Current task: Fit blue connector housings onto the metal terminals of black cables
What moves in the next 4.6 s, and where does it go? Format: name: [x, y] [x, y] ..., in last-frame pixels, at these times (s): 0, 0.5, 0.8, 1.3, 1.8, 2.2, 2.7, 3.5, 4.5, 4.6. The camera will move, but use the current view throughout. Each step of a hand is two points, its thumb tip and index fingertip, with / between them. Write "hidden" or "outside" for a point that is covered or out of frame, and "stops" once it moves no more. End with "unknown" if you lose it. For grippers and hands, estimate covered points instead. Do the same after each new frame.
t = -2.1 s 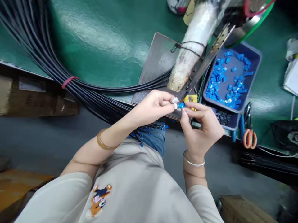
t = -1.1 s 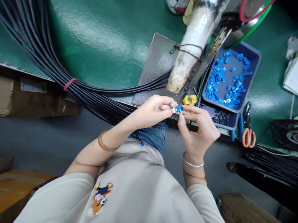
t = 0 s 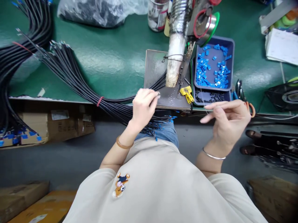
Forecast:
black cable with metal terminals: [158, 94] [164, 96] [176, 118] [173, 107] [172, 109] stops
thin metal pin: [208, 113] [215, 101] [219, 93] hidden hidden hidden hidden hidden hidden hidden
left hand: [160, 98]/[160, 98] [161, 99]/[161, 100] [182, 122]/[178, 122] [180, 109]/[176, 110] [177, 110]/[170, 117] [178, 111]/[170, 117] [176, 110]/[170, 115] [175, 112]/[167, 118] [178, 114]/[172, 113] [176, 116]/[174, 113]
right hand: [213, 107]/[218, 111] [264, 114]/[245, 112] [222, 100]/[215, 103] [182, 107]/[180, 106] [176, 109]/[175, 108] [176, 109]/[176, 109] [180, 108]/[177, 108] [177, 112]/[174, 111] [177, 112]/[178, 117] [181, 113]/[182, 117]

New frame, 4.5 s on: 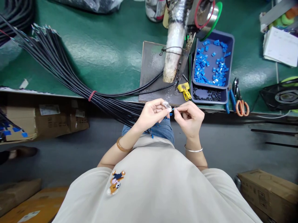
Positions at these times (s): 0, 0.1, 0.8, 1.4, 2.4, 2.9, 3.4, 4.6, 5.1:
black cable with metal terminals: [168, 108] [168, 108] [163, 101] [172, 103] [171, 104] [169, 104] [170, 106] [166, 103] [168, 103]
thin metal pin: hidden hidden [214, 69] hidden hidden hidden hidden [215, 61] [215, 62]
left hand: [175, 111]/[168, 110] [172, 112]/[171, 110] [170, 102]/[166, 103] [176, 105]/[173, 108] [176, 106]/[172, 108] [173, 110]/[172, 106] [173, 109]/[172, 110] [170, 108]/[168, 102] [176, 108]/[171, 107]
right hand: [174, 109]/[175, 114] [178, 110]/[179, 114] [197, 93]/[196, 92] [188, 101]/[184, 99] [178, 105]/[176, 102] [175, 106]/[174, 103] [213, 101]/[210, 97] [209, 76]/[210, 75] [209, 74]/[213, 74]

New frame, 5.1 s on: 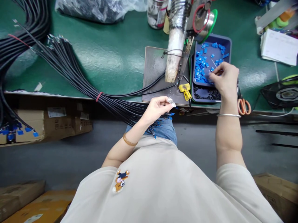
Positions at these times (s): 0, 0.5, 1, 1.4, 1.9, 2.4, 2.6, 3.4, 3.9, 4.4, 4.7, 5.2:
black cable with metal terminals: [170, 102] [172, 97] [170, 99] [168, 101] [172, 98] [172, 98] [172, 99] [170, 99] [171, 99] [171, 98] [172, 95] [172, 93]
small blue connector housing: [210, 74] [185, 97] [200, 94] [195, 95] [187, 96] [181, 96] [176, 97] [180, 96] [178, 98] [176, 99] [178, 94] [177, 92]
thin metal pin: [214, 63] [208, 73] [201, 87] hidden hidden hidden hidden hidden hidden hidden hidden hidden
left hand: [178, 106]/[173, 106] [178, 98]/[174, 101] [172, 134]/[167, 138] [172, 103]/[170, 105] [176, 100]/[174, 101] [179, 98]/[171, 103] [181, 100]/[173, 104] [176, 101]/[171, 102] [176, 102]/[172, 102] [175, 100]/[171, 101] [176, 97]/[174, 100] [177, 95]/[176, 97]
right hand: [209, 75]/[213, 75] [186, 99]/[188, 100] [204, 97]/[205, 99] [197, 98]/[198, 99] [189, 100]/[189, 100] [183, 99]/[183, 100] [178, 101]/[178, 101] [182, 100]/[181, 100] [183, 102]/[182, 103] [179, 104]/[179, 102] [182, 99]/[183, 100] [181, 98]/[180, 100]

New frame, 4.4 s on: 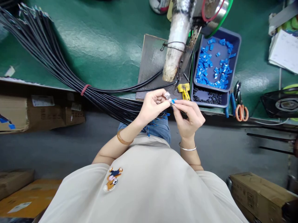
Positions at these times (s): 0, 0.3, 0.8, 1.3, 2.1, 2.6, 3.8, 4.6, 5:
black cable with metal terminals: [168, 99] [168, 96] [169, 93] [170, 91] [169, 92] [169, 92] [170, 91] [167, 93] [167, 96]
small blue connector housing: [173, 102] [175, 95] [175, 93] [175, 92] [175, 92] [176, 91] [175, 92] [175, 93] [173, 98]
left hand: [171, 102]/[167, 103] [173, 98]/[170, 102] [174, 96]/[172, 99] [174, 93]/[172, 97] [175, 95]/[171, 97] [175, 95]/[172, 96] [176, 94]/[172, 95] [171, 94]/[170, 96] [171, 100]/[169, 100]
right hand: [175, 107]/[175, 105] [180, 102]/[180, 102] [178, 100]/[177, 102] [178, 99]/[177, 100] [178, 99]/[178, 102] [178, 98]/[178, 100] [178, 97]/[177, 99] [176, 102]/[176, 104] [176, 104]/[175, 103]

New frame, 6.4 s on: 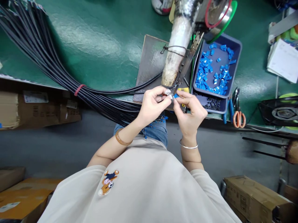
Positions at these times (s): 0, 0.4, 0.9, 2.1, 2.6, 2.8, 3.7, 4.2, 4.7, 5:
black cable with metal terminals: [168, 95] [167, 96] [167, 98] [169, 95] [168, 96] [169, 95] [164, 141] [157, 114] [164, 113] [166, 114]
small blue connector housing: [176, 96] [175, 97] [174, 101] [177, 96] [176, 96] [177, 97] [172, 153] [167, 109] [175, 112] [175, 114]
left hand: [173, 98]/[170, 100] [172, 100]/[169, 100] [172, 103]/[170, 103] [173, 98]/[170, 99] [173, 99]/[169, 100] [173, 99]/[170, 100] [166, 146]/[159, 145] [163, 120]/[160, 116] [169, 117]/[167, 116] [170, 118]/[170, 118]
right hand: [176, 101]/[175, 104] [176, 104]/[175, 107] [177, 105]/[176, 107] [178, 103]/[179, 106] [178, 103]/[179, 106] [178, 103]/[178, 106] [223, 115]/[221, 118] [176, 112]/[176, 106] [180, 110]/[179, 109] [173, 114]/[174, 114]

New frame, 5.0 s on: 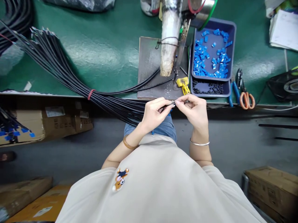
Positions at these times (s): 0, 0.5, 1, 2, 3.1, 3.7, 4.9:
black cable with metal terminals: [169, 103] [166, 99] [169, 102] [168, 98] [168, 87] stops
small blue connector housing: [177, 102] [175, 95] [176, 98] [176, 98] [176, 85] stops
left hand: [174, 106]/[173, 107] [169, 101]/[168, 104] [172, 104]/[172, 105] [175, 101]/[171, 102] [176, 86]/[171, 92] [178, 84]/[171, 91] [173, 87]/[172, 91]
right hand: [176, 103]/[177, 103] [178, 101]/[177, 104] [177, 98]/[178, 104] [178, 95]/[179, 101] [180, 93]/[181, 95] [180, 92]/[182, 94] [179, 93]/[179, 95]

